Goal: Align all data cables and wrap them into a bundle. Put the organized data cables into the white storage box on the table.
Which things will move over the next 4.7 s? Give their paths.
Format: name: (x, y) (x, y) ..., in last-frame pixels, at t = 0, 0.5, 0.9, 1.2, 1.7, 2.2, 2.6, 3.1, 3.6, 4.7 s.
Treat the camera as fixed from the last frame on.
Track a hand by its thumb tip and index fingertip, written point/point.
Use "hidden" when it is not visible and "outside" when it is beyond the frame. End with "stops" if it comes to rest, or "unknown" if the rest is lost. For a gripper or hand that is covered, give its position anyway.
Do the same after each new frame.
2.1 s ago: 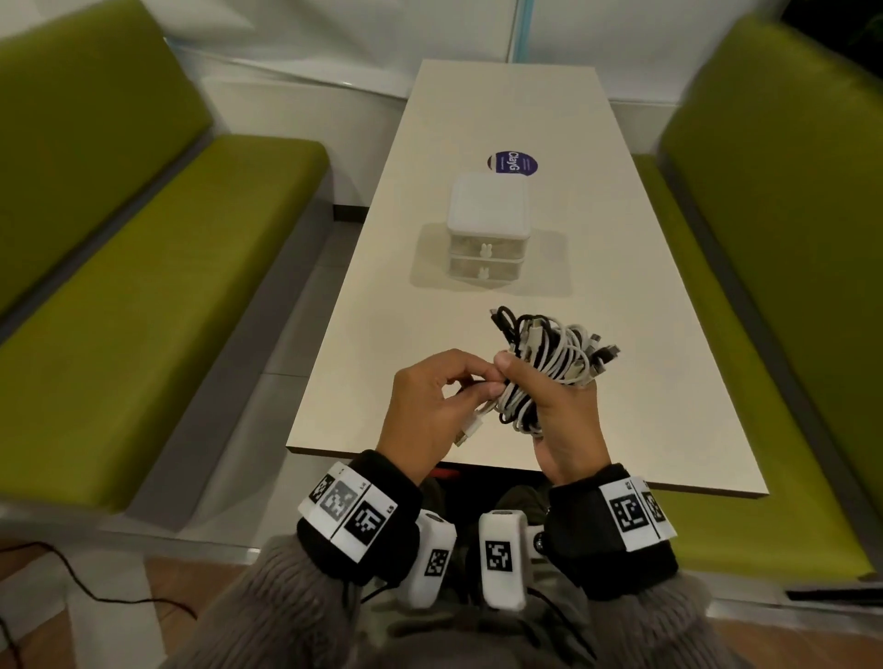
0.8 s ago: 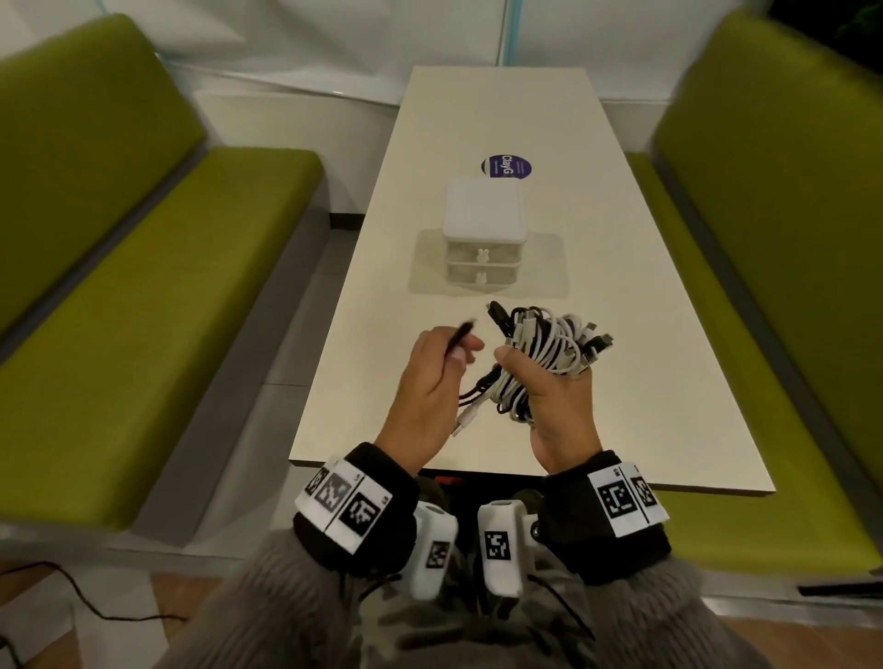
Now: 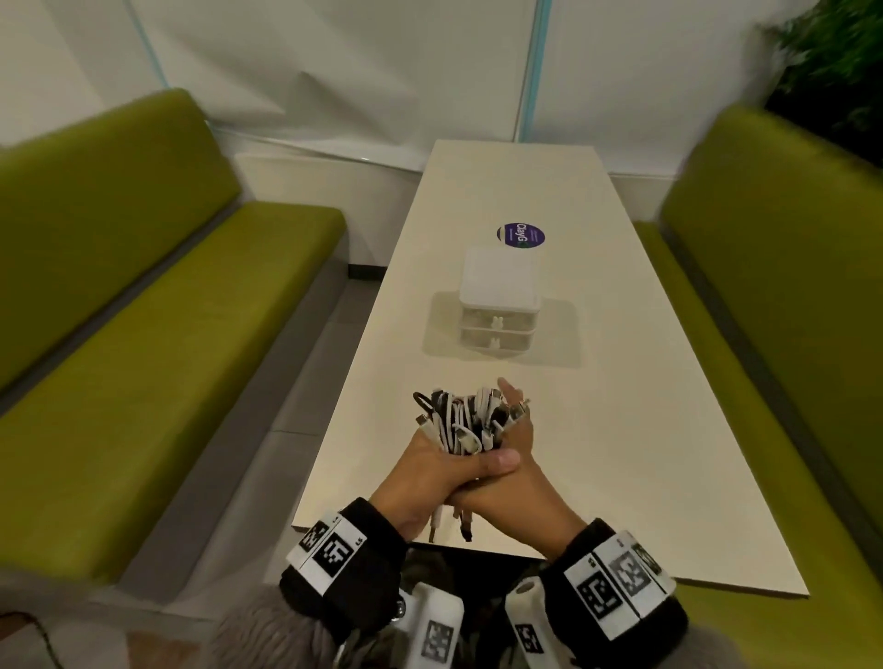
bundle of black and white cables: (468, 425) (436, 416) (425, 412) (419, 407) (429, 341) (468, 323) (466, 328) (451, 366) (468, 359) (490, 359)
white storage box: (499, 292) (499, 292) (499, 292) (501, 288) (499, 284) (493, 313) stops
clear plastic drawer: (495, 341) (495, 341) (495, 341) (497, 339) (497, 338) (502, 354) (494, 372) (487, 409) stops
left hand: (511, 460)/(513, 423) (464, 428)/(457, 406) (458, 418)/(441, 397) (447, 415)/(431, 398) (450, 357)/(426, 330) (461, 350)/(468, 283) (458, 350)/(472, 293) (441, 389)/(460, 325) (485, 373)/(475, 349) (512, 357)/(504, 354)
right hand: (428, 478)/(464, 397) (425, 426)/(417, 404) (465, 368)/(488, 356) (488, 343)/(495, 356) (483, 338)/(483, 350) (488, 375)/(485, 382) (489, 403)/(484, 411) (483, 447)/(478, 456) (513, 387)/(503, 409) (491, 414)/(487, 404)

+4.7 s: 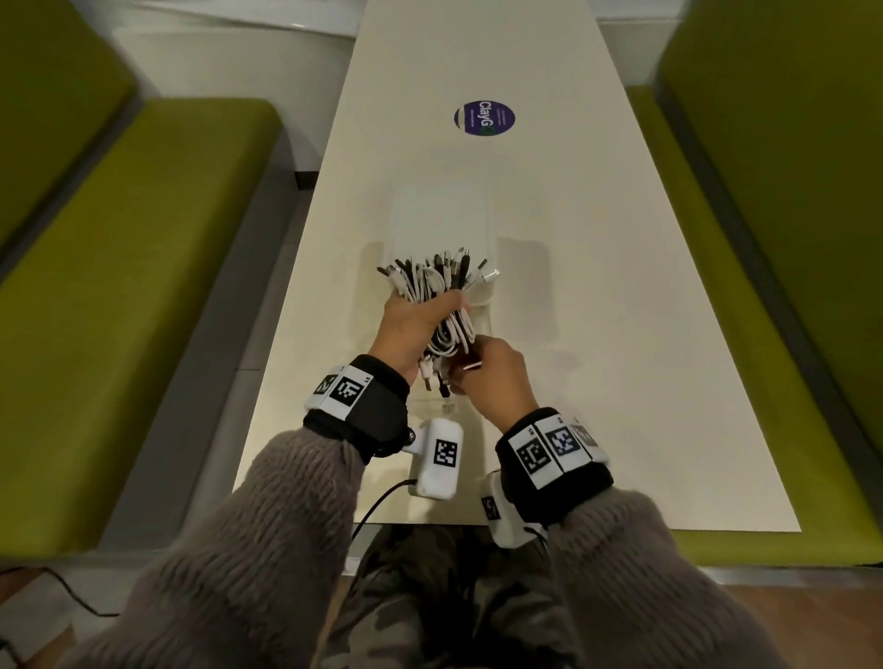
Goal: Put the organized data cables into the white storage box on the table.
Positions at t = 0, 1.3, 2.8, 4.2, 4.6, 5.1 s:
bundle of black and white cables: (441, 301) (440, 334) (432, 334) (429, 337) stops
left hand: (467, 299)/(459, 292) (472, 338)/(452, 342) (428, 347)/(423, 338) (425, 361)/(416, 314) (427, 353)/(429, 303) (427, 364)/(423, 309)
right hand: (449, 368)/(442, 356) (463, 316)/(464, 328) (432, 336)/(445, 290) (425, 353)/(440, 316) (427, 357)/(441, 308) (427, 361)/(435, 319)

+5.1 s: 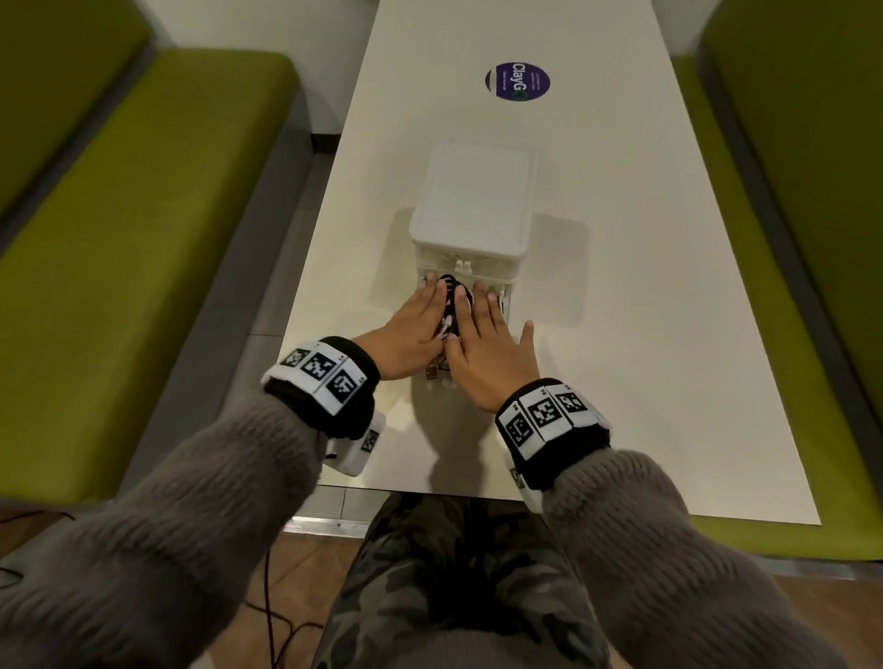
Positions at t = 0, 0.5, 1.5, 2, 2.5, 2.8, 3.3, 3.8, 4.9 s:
left hand: (450, 337)/(448, 280) (444, 350)/(442, 294) (466, 342)/(463, 294) (490, 329)/(461, 284) (487, 332)/(469, 284) (484, 327)/(468, 279) (475, 318)/(453, 270) (470, 341)/(449, 279) (441, 348)/(451, 290)
right hand: (450, 334)/(460, 291) (441, 344)/(458, 290) (446, 354)/(460, 297) (451, 359)/(490, 265) (490, 283)/(483, 224) (502, 281)/(480, 231) (463, 303)/(489, 235) (467, 299)/(483, 241) (480, 271)/(485, 218)

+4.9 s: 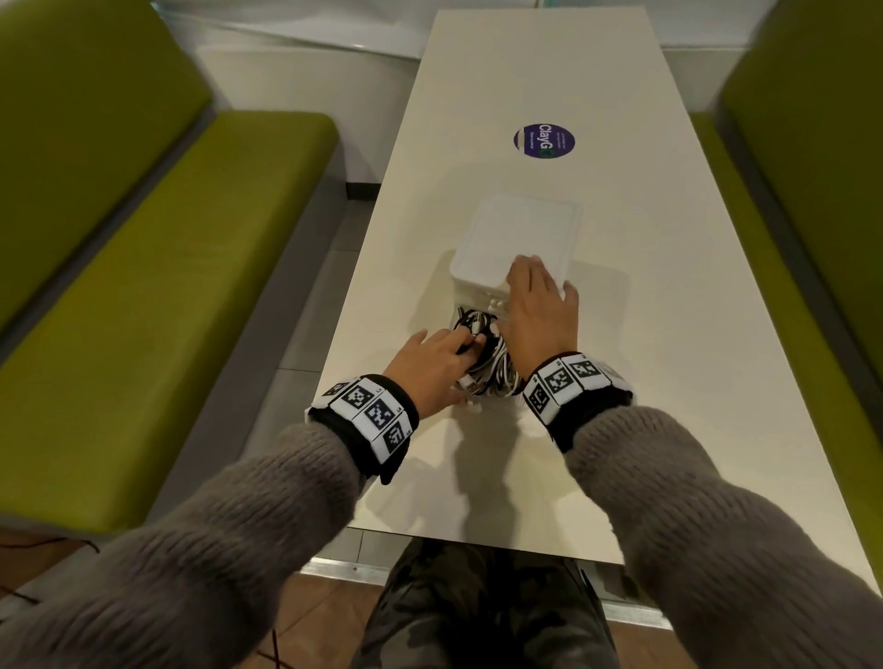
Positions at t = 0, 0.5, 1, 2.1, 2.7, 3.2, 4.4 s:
bundle of black and white cables: (486, 353) (496, 354) (489, 350) (492, 354) (499, 356) (493, 344) (515, 341)
white storage box: (515, 251) (516, 252) (514, 251) (498, 264) stops
clear plastic drawer: (486, 367) (486, 367) (486, 364) (489, 370) (497, 375) (496, 359) (511, 349)
left hand: (473, 393)/(483, 336) (476, 395)/(466, 360) (466, 387)/(486, 332) (486, 377)/(483, 336) (490, 374)/(485, 339) (501, 394)/(506, 346) (506, 336)/(468, 273)
right hand: (512, 319)/(517, 269) (504, 297)/(499, 254) (468, 256)/(544, 233) (488, 398)/(518, 268) (495, 399)/(516, 272) (505, 373)/(516, 266) (545, 331)/(517, 272)

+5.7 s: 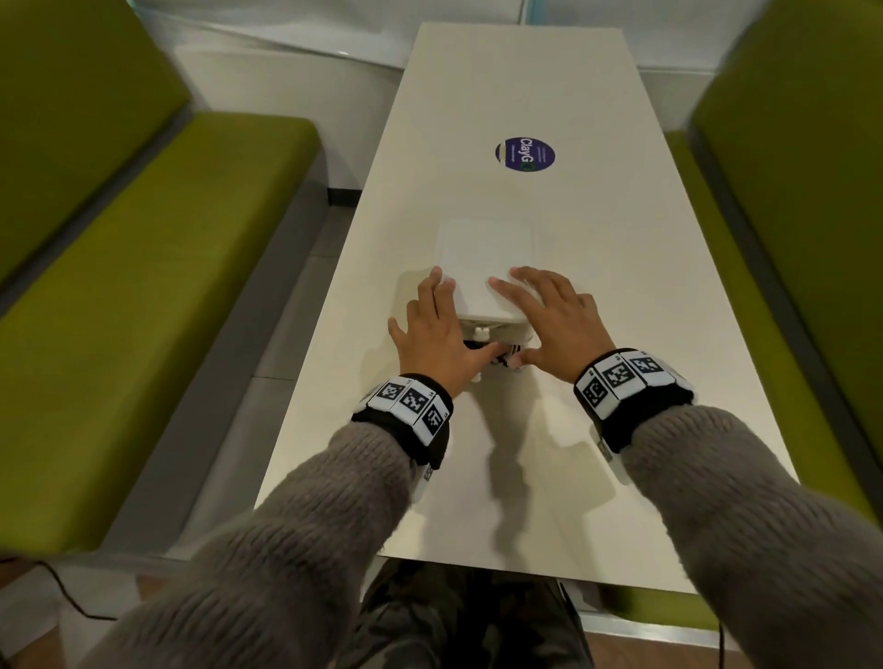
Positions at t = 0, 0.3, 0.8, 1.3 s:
bundle of black and white cables: (495, 353) (499, 352) (484, 353) (477, 346)
left hand: (503, 344)/(446, 282) (493, 350)/(445, 279) (474, 356)/(449, 285) (453, 363)/(446, 282)
right hand: (512, 362)/(500, 277) (503, 362)/(498, 279) (494, 372)/(498, 277) (507, 353)/(497, 279)

